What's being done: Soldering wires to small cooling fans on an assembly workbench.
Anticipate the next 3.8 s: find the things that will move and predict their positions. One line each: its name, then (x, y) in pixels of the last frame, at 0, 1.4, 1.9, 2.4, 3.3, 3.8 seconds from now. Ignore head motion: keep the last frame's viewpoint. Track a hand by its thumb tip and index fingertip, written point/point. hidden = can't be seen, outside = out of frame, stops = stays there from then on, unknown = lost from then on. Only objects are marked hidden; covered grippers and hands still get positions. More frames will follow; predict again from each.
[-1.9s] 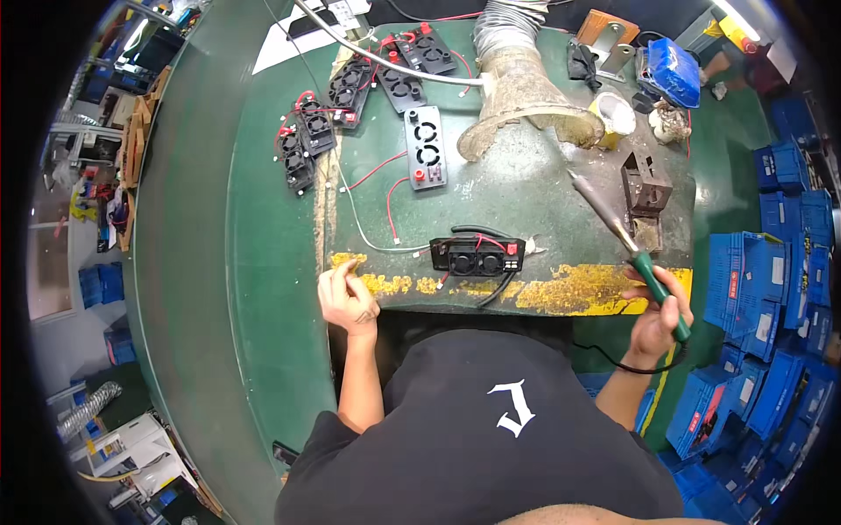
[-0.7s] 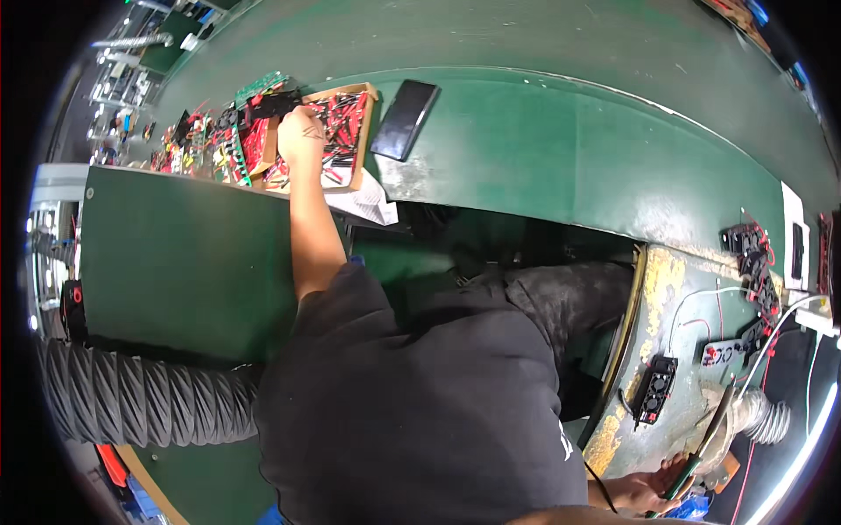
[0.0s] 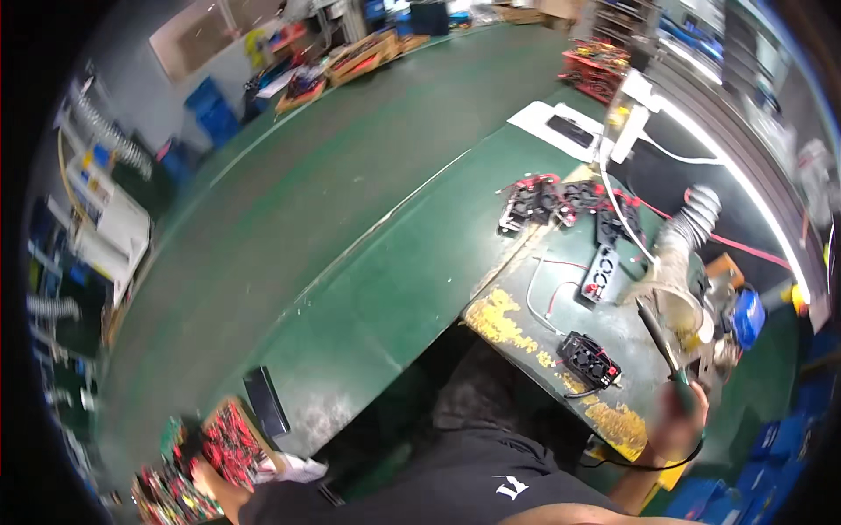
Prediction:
green-handled soldering iron: (674, 367) (673, 404) (675, 418) (683, 428) (675, 478) (627, 450)
bunch of short red wires: hidden hidden hidden (140, 322) (503, 283) (503, 283)
right hand: (705, 406)/(692, 381) (699, 443)/(683, 422) (698, 457)/(683, 435) (699, 470)/(692, 445) outside/(684, 500) (651, 491)/(642, 471)

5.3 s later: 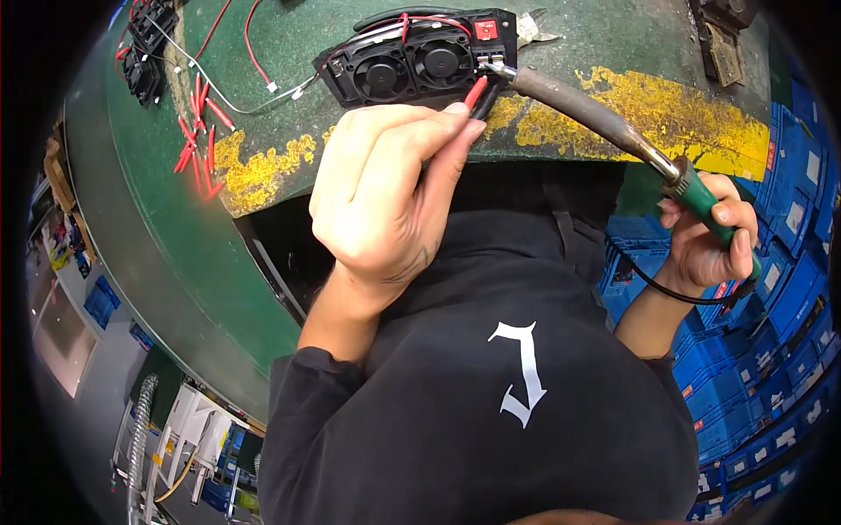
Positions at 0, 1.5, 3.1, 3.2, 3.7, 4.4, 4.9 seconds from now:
green-handled soldering iron: (657, 160) (651, 153) (651, 160) (652, 164) (649, 170) (676, 125) (665, 115)
short red wire: (473, 97) (466, 89) (474, 78) (475, 76) (475, 73) (474, 80) (475, 82)
left hand: (457, 120)/(448, 111) (462, 107)/(449, 99) (466, 96)/(459, 88) (469, 89)/(461, 78) (474, 86)/(460, 80) (470, 91)/(456, 85) (470, 101)/(461, 88)
right hand: (748, 242)/(717, 208) (747, 235)/(714, 199) (741, 238)/(712, 202) (739, 246)/(710, 208) (733, 258)/(705, 218) (739, 210)/(721, 170) (729, 191)/(709, 153)

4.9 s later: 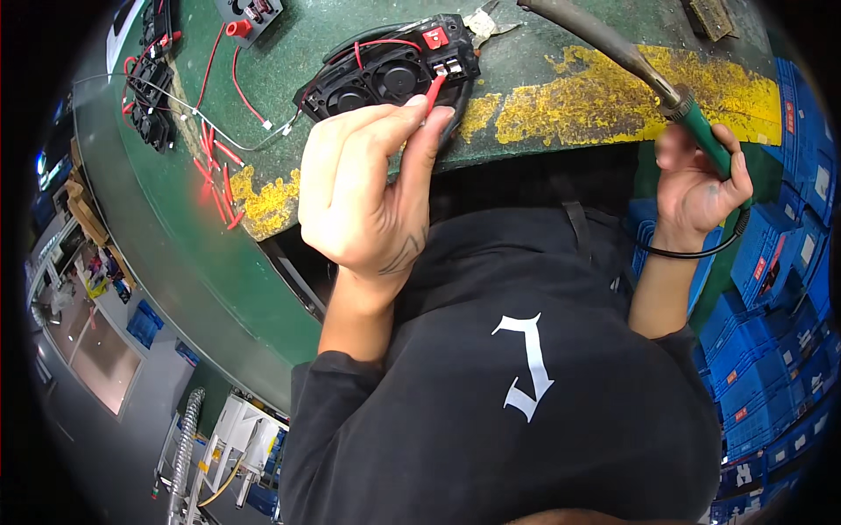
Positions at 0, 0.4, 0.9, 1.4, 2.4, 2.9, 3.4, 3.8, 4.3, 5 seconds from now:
green-handled soldering iron: (661, 87) (647, 147) (616, 173) (620, 171) stops
right hand: (743, 162)/(714, 121) (749, 225)/(715, 186) (722, 279)/(683, 233) (716, 279)/(682, 231) (723, 283)/(686, 233) (728, 280)/(690, 230) (729, 278)/(691, 228) (718, 284)/(683, 237) (720, 281)/(682, 236) (726, 280)/(688, 232)

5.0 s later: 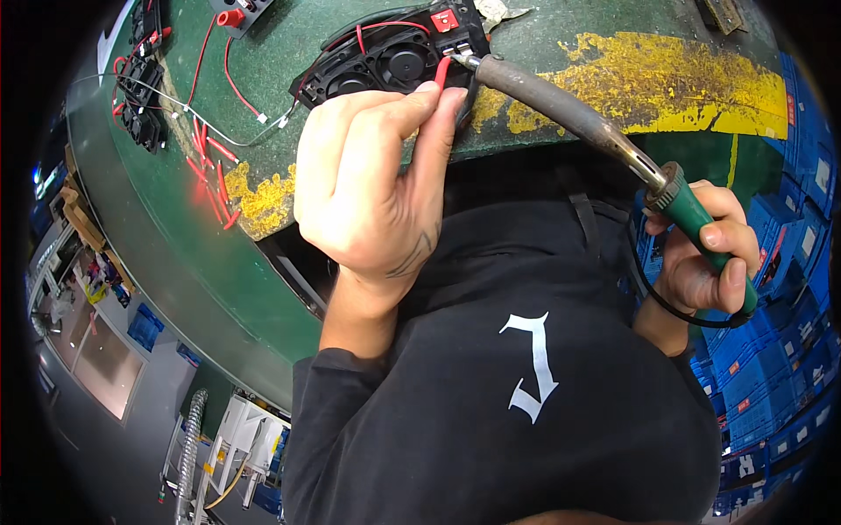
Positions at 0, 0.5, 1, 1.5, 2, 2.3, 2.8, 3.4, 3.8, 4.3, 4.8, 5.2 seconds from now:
green-handled soldering iron: (641, 164) (641, 164) (642, 163) (639, 164) (662, 151) (668, 159) (690, 179) (717, 215) (711, 204) (635, 168) stops
short red wire: (440, 76) (440, 77) (439, 75) (437, 78) (439, 76) (437, 75) (438, 65) (294, 175) (282, 182) stops
long silver solder wire: (233, 140) (233, 140) (233, 140) (233, 140) (233, 140) (233, 140) (233, 140) (233, 140) (200, 130) (203, 172) (253, 135) (265, 133)
left hand: (445, 97)/(428, 95) (444, 96)/(424, 90) (437, 89)/(420, 87) (435, 90)/(421, 85) (436, 87)/(422, 87) (441, 81)/(424, 77) (416, 56)/(392, 55) (290, 173)/(282, 170) (273, 135)/(257, 122) (285, 166)/(278, 155) (387, 115)/(388, 96) (390, 111)/(403, 86)
right hand: (743, 276)/(706, 227) (743, 276)/(707, 225) (744, 278)/(706, 228) (743, 277)/(707, 226) (754, 276)/(729, 224) (755, 280)/(732, 228) (754, 308)/(741, 258) (742, 333)/(741, 289) (746, 329)/(744, 283) (722, 294)/(698, 243) (723, 284)/(693, 230) (728, 286)/(697, 233)

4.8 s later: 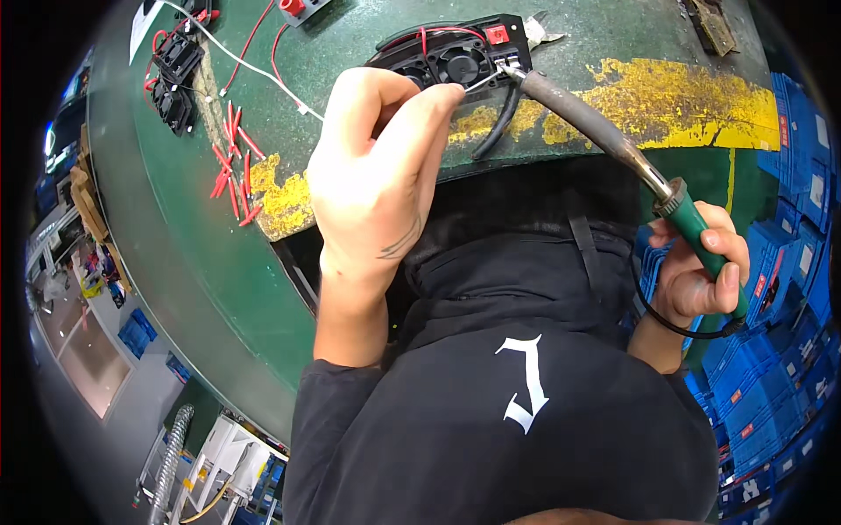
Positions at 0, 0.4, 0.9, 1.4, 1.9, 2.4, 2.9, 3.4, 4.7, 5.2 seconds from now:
short red wire: (325, 166) (325, 166) (325, 166) (325, 166) (325, 166) (325, 166) (325, 166) (325, 166) (484, 84) (492, 74)
long silver solder wire: (307, 110) (321, 110) (326, 112) (323, 111) (329, 110) (332, 110) (229, 125) (223, 191) (274, 143) (274, 143)
left hand: (442, 112)/(452, 89) (446, 108)/(466, 83) (448, 106)/(473, 78) (455, 110)/(465, 84) (456, 105)/(465, 81) (459, 105)/(469, 82) (358, 140)/(360, 111) (323, 187)/(312, 158) (455, 96)/(454, 80) (468, 85)/(472, 72)

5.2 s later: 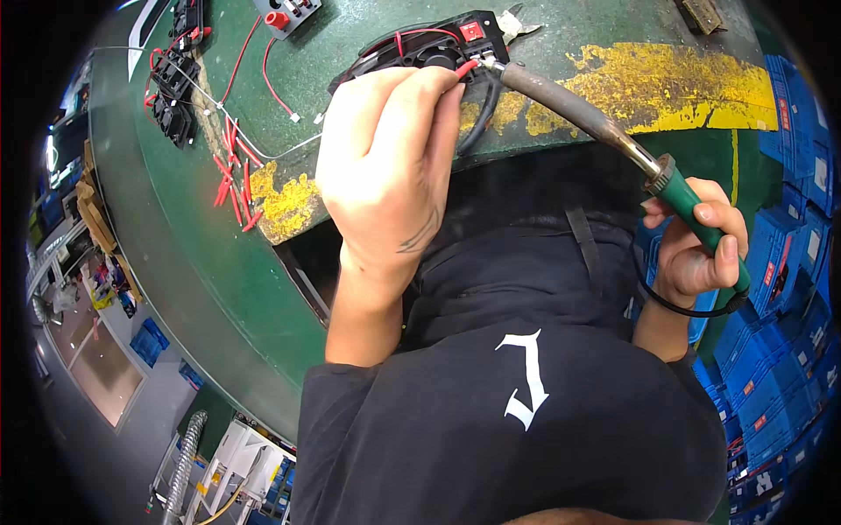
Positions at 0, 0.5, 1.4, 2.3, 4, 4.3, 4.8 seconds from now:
green-handled soldering iron: (636, 154) (634, 154) (632, 161) (664, 117) (677, 59) stops
short red wire: (463, 71) (476, 66) (480, 72) (484, 68) (484, 74) (483, 72) (472, 62)
left hand: (441, 84)/(442, 70) (466, 81)/(464, 64) (468, 81)/(470, 66) (469, 84)/(464, 65) (464, 87)/(459, 70) (464, 86)/(459, 68) (459, 74)/(452, 64)
right hand: (735, 251)/(700, 203) (734, 252)/(699, 205) (733, 256)/(697, 213) (748, 205)/(719, 160) (747, 134)/(710, 80) stops

